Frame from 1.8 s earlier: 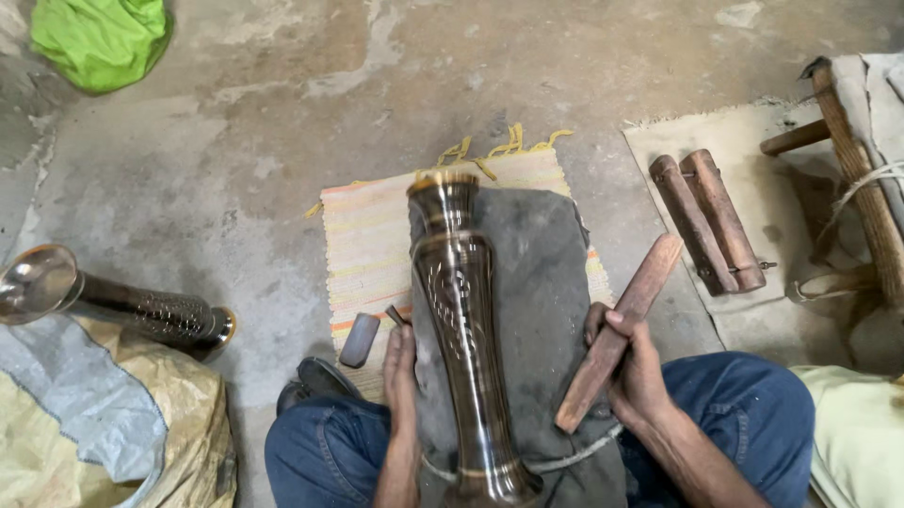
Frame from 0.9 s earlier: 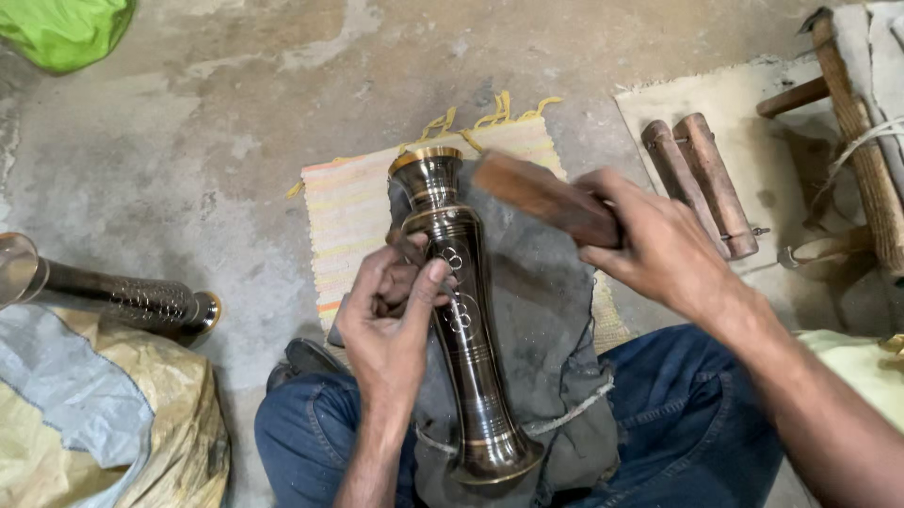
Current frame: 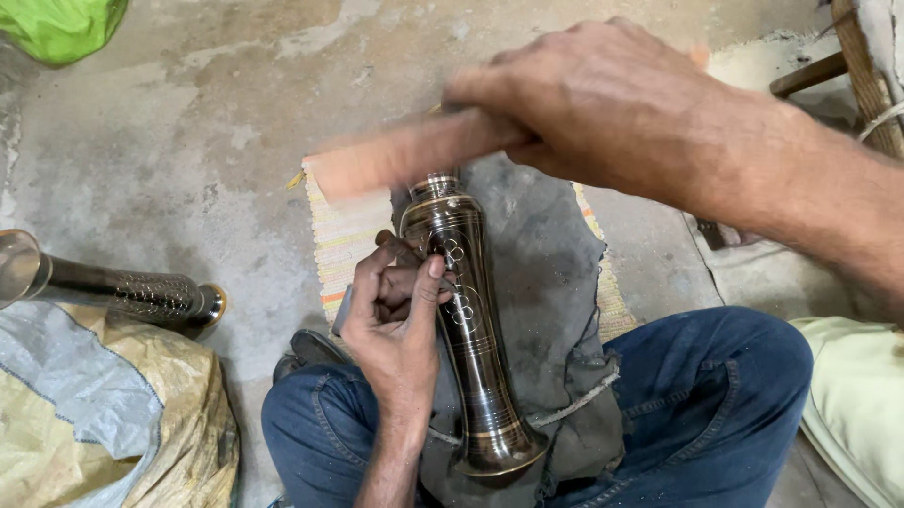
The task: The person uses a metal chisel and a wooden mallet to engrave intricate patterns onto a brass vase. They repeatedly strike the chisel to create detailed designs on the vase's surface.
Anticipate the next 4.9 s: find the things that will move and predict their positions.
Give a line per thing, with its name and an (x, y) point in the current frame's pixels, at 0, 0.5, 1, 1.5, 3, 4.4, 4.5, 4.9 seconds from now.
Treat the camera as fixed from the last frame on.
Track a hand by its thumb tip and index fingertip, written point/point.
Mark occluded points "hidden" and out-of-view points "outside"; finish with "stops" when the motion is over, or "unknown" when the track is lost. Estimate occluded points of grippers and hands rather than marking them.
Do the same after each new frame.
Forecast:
wooden mallet stick: (501, 127) (504, 146) (542, 165) (600, 217) (559, 163) (598, 305) (638, 286) (582, 227)
small metal chisel: (407, 261) (406, 276) (423, 261) (501, 246) (441, 257) (526, 290) (530, 283) (467, 265)
left hand: (434, 267)/(408, 246) (428, 274)/(400, 276) (449, 262)/(418, 245) (500, 274)/(497, 229) (457, 268)/(431, 235) (516, 312)/(529, 278) (516, 310)/(527, 274) (481, 284)/(463, 239)
right hand: (500, 147)/(473, 116) (497, 131)/(445, 118) (524, 166)/(519, 135) (578, 245)/(598, 215) (554, 175)/(562, 131) (581, 306)/(597, 293) (601, 297)/(630, 272) (595, 233)/(601, 218)

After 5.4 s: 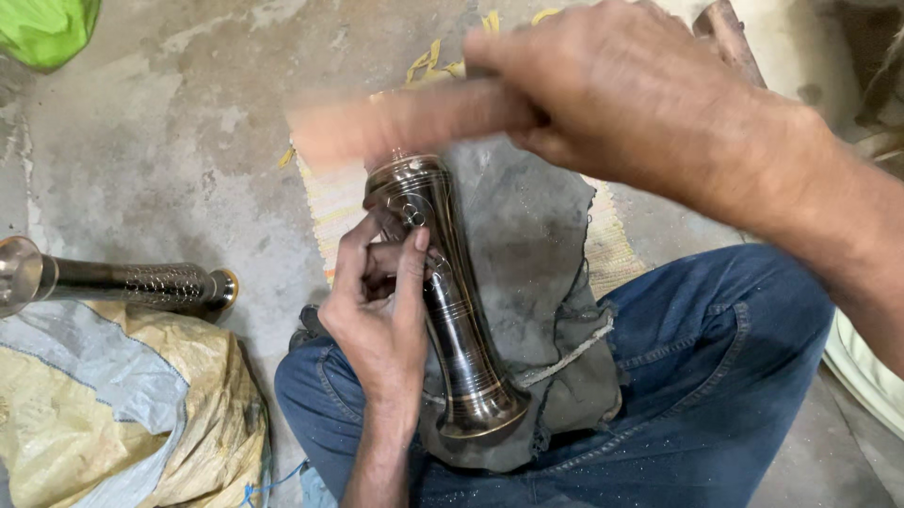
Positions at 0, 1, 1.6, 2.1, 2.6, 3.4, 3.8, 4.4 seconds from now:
wooden mallet stick: (501, 106) (562, 153) (588, 192) (584, 238) (598, 238) (524, 102) (490, 89) (513, 154)
small metal chisel: (394, 234) (431, 209) (480, 205) (498, 231) (501, 251) (407, 211) (395, 225) (389, 273)
left hand: (419, 239)/(382, 214) (449, 235)/(421, 197) (483, 235)/(474, 197) (493, 259)/(495, 217) (486, 277)/(502, 245) (427, 230)/(402, 195) (419, 235)/(392, 214) (415, 257)/(383, 266)
right hand: (518, 127)/(492, 73) (572, 167)/(579, 136) (571, 226)/(579, 202) (571, 244)/(589, 224) (578, 237)/(598, 221) (534, 132)/(540, 86) (507, 108)/(492, 77) (510, 130)/(472, 95)

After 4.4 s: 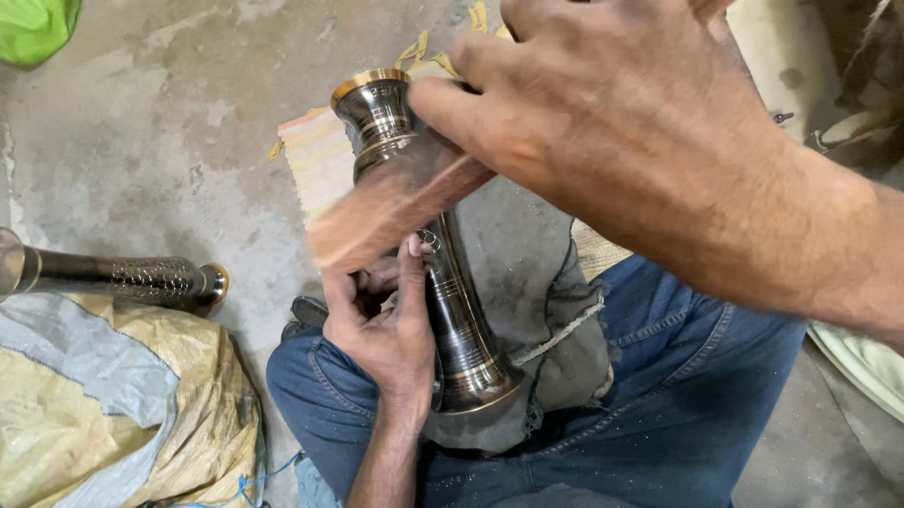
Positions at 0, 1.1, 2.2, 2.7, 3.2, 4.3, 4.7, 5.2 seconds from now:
wooden mallet stick: (501, 141) (550, 172) (596, 173) (576, 210) (601, 220) (469, 160) (538, 161) (488, 210)
small metal chisel: (384, 265) (417, 220) (481, 213) (473, 225) (486, 258) (390, 300) hidden hidden
left hand: (409, 249)/(378, 258) (431, 247)/(407, 216) (477, 246)/(474, 210) (470, 258)/(465, 213) (474, 283)/(490, 250) (419, 283)/(387, 280) (434, 316)/(402, 312) (423, 300)/(388, 290)
right hand: (499, 117)/(460, 83) (561, 201)/(564, 156) (567, 218)/(592, 167) (567, 223)/(579, 179) (592, 208)/(608, 195) (461, 151)/(421, 135) (485, 215)/(482, 184) (456, 204)/(435, 180)

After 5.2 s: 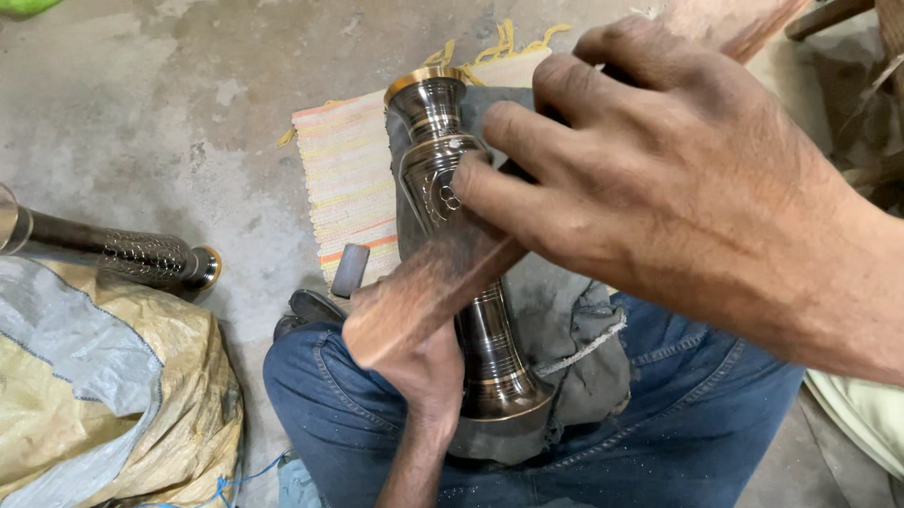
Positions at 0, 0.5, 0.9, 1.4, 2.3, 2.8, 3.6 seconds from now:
wooden mallet stick: (558, 190) (578, 150) (613, 124) (624, 161) (636, 210) (594, 132) (517, 151)
small metal chisel: hidden hidden (433, 245) (474, 212) (501, 227) (447, 228) hidden
left hand: (435, 287)/(401, 272) (446, 280)/(420, 266) (465, 245)/(442, 233) (484, 246)/(470, 202) (495, 263)/(496, 214) (461, 244)/(439, 207) (435, 282)/(408, 287)
right hand: (523, 183)/(511, 154) (515, 182)/(480, 130) (583, 142)/(587, 96) (617, 176)/(634, 148) (631, 217)/(651, 190) (596, 152)/(585, 107) (506, 191)/(483, 157)

